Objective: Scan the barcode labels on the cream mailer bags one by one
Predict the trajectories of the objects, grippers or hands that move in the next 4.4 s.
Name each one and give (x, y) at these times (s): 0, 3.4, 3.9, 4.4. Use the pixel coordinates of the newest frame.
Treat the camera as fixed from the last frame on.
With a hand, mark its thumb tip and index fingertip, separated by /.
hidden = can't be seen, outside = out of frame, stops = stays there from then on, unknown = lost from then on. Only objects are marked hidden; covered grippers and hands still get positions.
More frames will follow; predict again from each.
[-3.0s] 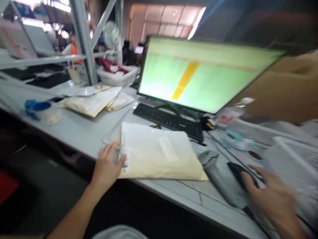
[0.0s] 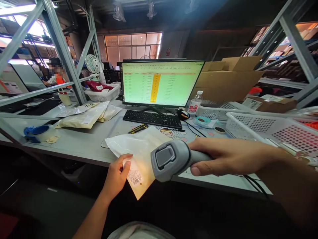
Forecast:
cream mailer bag: (83, 118) (133, 147) (135, 143) (136, 143)
left hand: (130, 162)/(132, 157) (164, 167)/(156, 148) (165, 174)/(163, 163) (164, 174)/(164, 164)

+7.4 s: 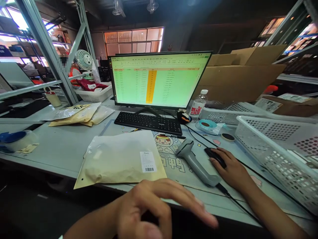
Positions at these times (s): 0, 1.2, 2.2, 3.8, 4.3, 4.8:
cream mailer bag: (71, 112) (71, 112) (71, 112) (71, 112) (70, 110) (127, 131)

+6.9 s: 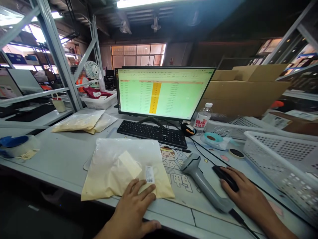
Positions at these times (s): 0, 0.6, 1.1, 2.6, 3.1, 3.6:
gray barcode scanner: (204, 183) (204, 183) (204, 183) (187, 198) (189, 174) (197, 173)
left hand: (159, 228)/(158, 198) (159, 228)/(157, 199) (158, 226)/(157, 198) (155, 222)/(158, 204) (152, 221)/(157, 207) (93, 160)/(87, 157)
right hand: (221, 178)/(218, 168) (223, 178)/(218, 169) (223, 178)/(219, 167) (201, 219)/(198, 209) (193, 187)/(188, 177) (199, 180)/(204, 169)

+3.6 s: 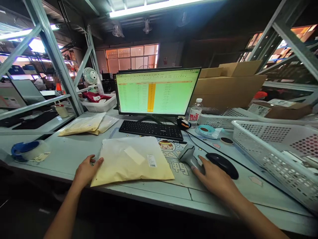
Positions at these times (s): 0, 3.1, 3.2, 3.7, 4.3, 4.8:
cream mailer bag: (82, 125) (90, 130) (95, 132) (126, 161) stops
gray barcode scanner: (192, 160) (190, 170) (190, 170) (191, 161) (193, 154) (188, 161)
left hand: (101, 157)/(95, 156) (105, 140)/(103, 131) (112, 147)/(109, 137) (174, 204)/(164, 186) (175, 204)/(165, 183) (174, 202)/(167, 183)
right hand: (194, 165)/(198, 156) (207, 173)/(207, 168) (207, 171)/(207, 167) (189, 167)/(196, 158) (187, 161)/(191, 161) (190, 163)/(195, 153)

